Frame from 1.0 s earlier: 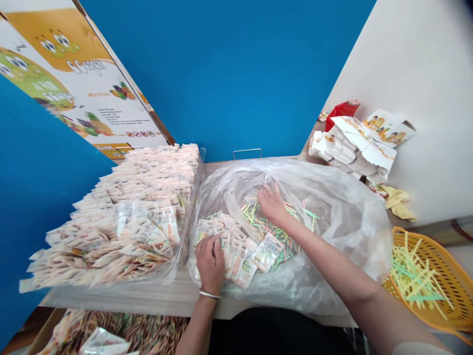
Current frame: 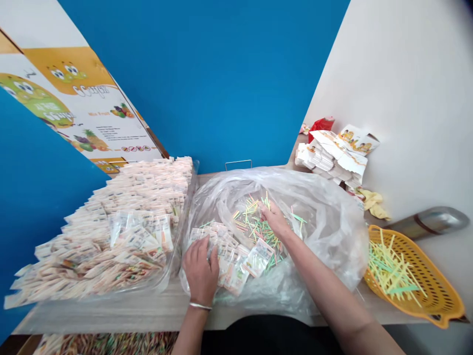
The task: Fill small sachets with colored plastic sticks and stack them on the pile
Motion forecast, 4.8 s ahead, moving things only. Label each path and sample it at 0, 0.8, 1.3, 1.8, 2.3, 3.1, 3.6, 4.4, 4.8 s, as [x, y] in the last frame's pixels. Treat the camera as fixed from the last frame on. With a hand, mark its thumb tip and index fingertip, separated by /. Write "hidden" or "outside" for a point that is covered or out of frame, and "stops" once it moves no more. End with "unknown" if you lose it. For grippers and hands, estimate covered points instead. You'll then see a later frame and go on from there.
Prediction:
sachet with yellow cartoon print: hidden [252, 250] [253, 246] [219, 253] [203, 254] stops
bunch of colored plastic sticks: [265, 205] [274, 226] [268, 242] [285, 238] [278, 239] [274, 235] [278, 234] [282, 239] [287, 235]
left hand: [215, 249]/[211, 238] [233, 256]/[236, 248] [233, 261]/[228, 247] [218, 247]/[217, 246] [248, 240]/[262, 235] [276, 240]/[273, 225] [280, 245]/[283, 237] [276, 249]/[277, 243] [263, 260]/[260, 254]
right hand: [261, 205]/[262, 211] [266, 225]/[264, 231] [259, 241]/[254, 240] [277, 233]/[273, 241] [267, 233]/[264, 248] [279, 218]/[269, 211] [266, 233]/[268, 210] [271, 232]/[260, 233] [276, 229]/[276, 241]

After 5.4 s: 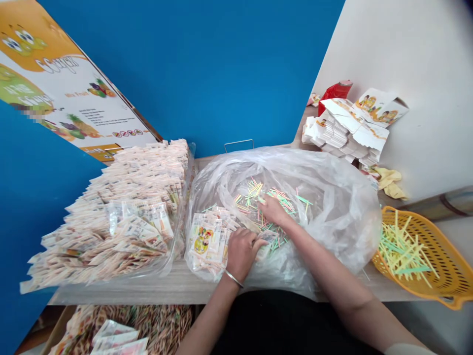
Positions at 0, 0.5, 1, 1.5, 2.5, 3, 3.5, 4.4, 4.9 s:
small clear printed sachet: [261, 247] [264, 241] [264, 243] [266, 245] [215, 242] hidden hidden hidden hidden
bunch of colored plastic sticks: [262, 201] [295, 212] [280, 224] [274, 224] hidden hidden hidden hidden hidden
bunch of colored plastic sticks: hidden hidden hidden hidden hidden hidden [249, 198] [265, 190] [276, 195]
left hand: [267, 241]/[261, 247] [258, 231]/[261, 221] [265, 232]/[260, 240] [271, 236]/[264, 241] [208, 235]/[214, 233] [206, 231]/[202, 224] [242, 197]/[238, 199] [228, 192]/[231, 199] [255, 203]/[269, 203]
right hand: [257, 203]/[256, 205] [286, 209]/[279, 207] [271, 222]/[274, 230] [278, 205]/[264, 210] [248, 208]/[244, 204] [245, 203]/[241, 199] [247, 204]/[244, 204] [260, 192]/[260, 189] [267, 190]/[269, 199]

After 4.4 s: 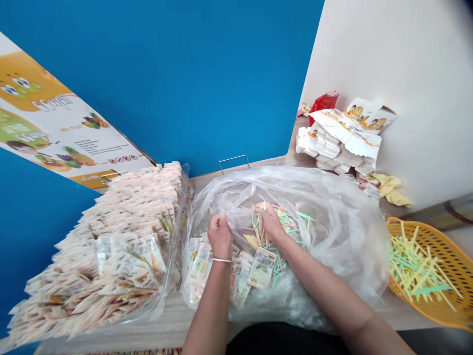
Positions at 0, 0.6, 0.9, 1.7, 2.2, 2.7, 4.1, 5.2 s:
bunch of colored plastic sticks: [262, 208] [273, 215] [276, 226] [261, 230] [270, 237] [288, 235] [292, 238] [275, 250]
left hand: [225, 214]/[228, 220] [252, 225]/[267, 224] [257, 232]/[275, 224] [246, 251]/[251, 249] [250, 237]/[263, 234] [266, 257]/[262, 246] [260, 260]/[262, 265] [272, 268]/[266, 275]
right hand: [258, 211]/[258, 208] [263, 211]/[266, 220] [265, 226]/[268, 235] [259, 233]/[259, 237] [258, 235]/[260, 242] [276, 229]/[266, 230] [277, 240]/[278, 240] [275, 228]/[263, 242]

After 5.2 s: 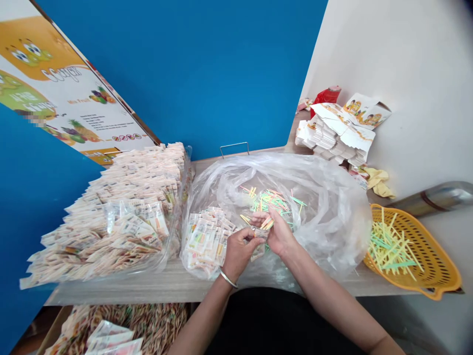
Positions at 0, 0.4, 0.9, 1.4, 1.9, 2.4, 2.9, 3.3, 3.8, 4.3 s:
small clear printed sachet: [258, 243] [259, 243] [255, 240] [255, 238] [200, 227] hidden hidden hidden hidden hidden
bunch of colored plastic sticks: [267, 223] [264, 227] [255, 226] hidden hidden hidden hidden hidden hidden hidden
bunch of colored plastic sticks: hidden hidden hidden hidden hidden hidden [277, 201] [281, 206] [280, 217] [287, 217]
left hand: [263, 238]/[257, 244] [264, 236]/[261, 239] [249, 224]/[257, 227] [248, 229]/[255, 225] [206, 228]/[210, 225] [206, 225]/[208, 222] [206, 226]/[201, 218] [250, 214]/[259, 209] [257, 215]/[268, 212] [260, 233]/[257, 235]
right hand: [268, 205]/[257, 216] [264, 212]/[252, 220] [258, 226]/[253, 221] [264, 217]/[257, 218] [273, 220]/[270, 211] [277, 218]/[272, 206] [281, 203]/[277, 202] [269, 204]/[272, 214] [271, 209]/[266, 222] [271, 216]/[272, 218]

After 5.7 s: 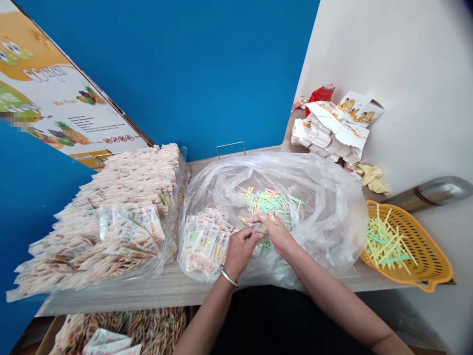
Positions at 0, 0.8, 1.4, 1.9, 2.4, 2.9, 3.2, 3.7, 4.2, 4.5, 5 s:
small clear printed sachet: [258, 240] [196, 236] hidden hidden hidden hidden hidden hidden hidden hidden hidden
bunch of colored plastic sticks: hidden hidden [250, 211] [251, 204] [256, 204] [266, 198] [264, 204] [246, 189] [270, 182] [276, 202] [284, 207]
left hand: [263, 234]/[265, 236] [203, 232]/[201, 225] [226, 233]/[227, 230] [240, 220]/[243, 216] [230, 219]/[233, 222] [247, 205]/[248, 195] [259, 203]/[264, 201] [247, 214]/[245, 210] [248, 209]/[249, 205] [251, 203]/[265, 202] [261, 224]/[263, 219]
right hand: [261, 211]/[248, 222] [243, 219]/[255, 213] [245, 217]/[257, 210] [245, 208]/[256, 209] [256, 210]/[259, 206] [263, 200]/[262, 205] [263, 206]/[261, 210] [249, 190]/[245, 191] [265, 179]/[261, 185] [266, 196]/[266, 205] [276, 201]/[264, 206]

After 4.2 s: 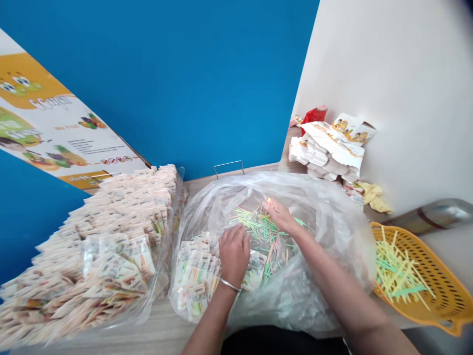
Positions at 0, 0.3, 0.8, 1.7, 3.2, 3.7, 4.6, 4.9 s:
small clear printed sachet: [254, 269] hidden hidden [253, 266] [257, 269] [254, 266] [186, 267] [187, 267]
bunch of colored plastic sticks: [270, 204] [277, 228] [286, 233] [253, 255] [262, 251] hidden hidden hidden
left hand: [248, 235]/[249, 229] [251, 229]/[266, 227] [262, 253]/[264, 246] [253, 269]/[253, 274] [260, 263]/[256, 269] [250, 259]/[257, 255] [178, 270]/[179, 265] [185, 276]/[182, 271]
right hand: [265, 202]/[261, 207] [266, 221]/[267, 231] [277, 226]/[265, 231] [255, 255]/[252, 253] [261, 231]/[249, 242] [250, 254]/[244, 239] [289, 216]/[290, 212] [273, 276]/[276, 278]

